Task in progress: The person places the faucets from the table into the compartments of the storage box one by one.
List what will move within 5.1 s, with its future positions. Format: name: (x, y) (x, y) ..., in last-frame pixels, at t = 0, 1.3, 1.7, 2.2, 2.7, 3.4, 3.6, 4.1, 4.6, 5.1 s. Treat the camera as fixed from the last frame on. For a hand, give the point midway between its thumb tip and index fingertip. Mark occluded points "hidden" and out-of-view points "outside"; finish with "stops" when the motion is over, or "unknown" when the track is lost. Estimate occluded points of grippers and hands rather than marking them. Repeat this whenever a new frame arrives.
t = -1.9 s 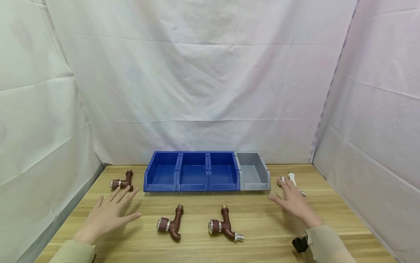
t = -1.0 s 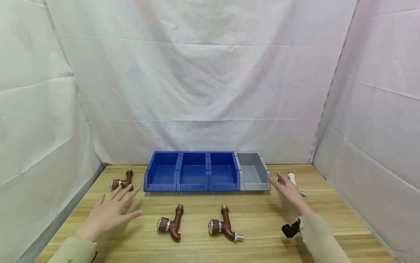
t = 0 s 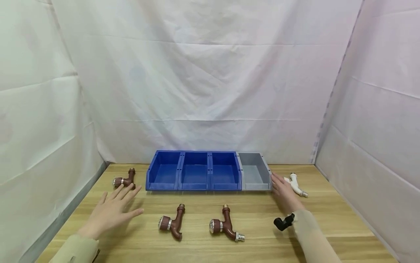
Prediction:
left hand: (141, 198) (141, 197) (141, 194) (139, 190) (138, 188) (133, 185) (132, 184) stops

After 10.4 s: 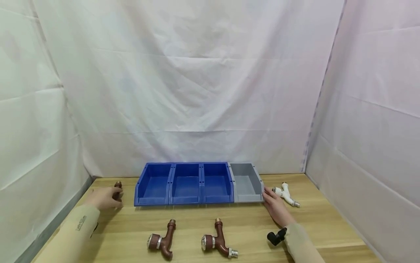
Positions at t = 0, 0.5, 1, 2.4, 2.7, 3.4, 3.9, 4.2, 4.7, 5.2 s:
brown faucet: (116, 194) (114, 195) (113, 195) (113, 190) (114, 189) (114, 185) (115, 182) (116, 181) (119, 178) (122, 177)
left hand: (120, 199) (119, 201) (118, 200) (117, 196) (118, 195) (119, 192) (120, 189) (121, 188) (125, 185) (128, 184)

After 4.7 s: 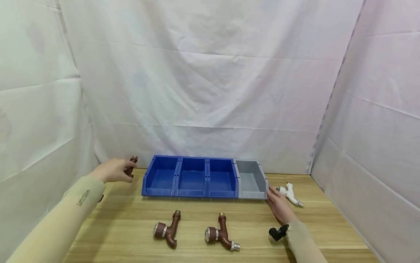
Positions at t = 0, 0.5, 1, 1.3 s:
brown faucet: (129, 168) (131, 168) (135, 166) (138, 165)
left hand: (134, 175) (136, 174) (140, 173) (142, 172)

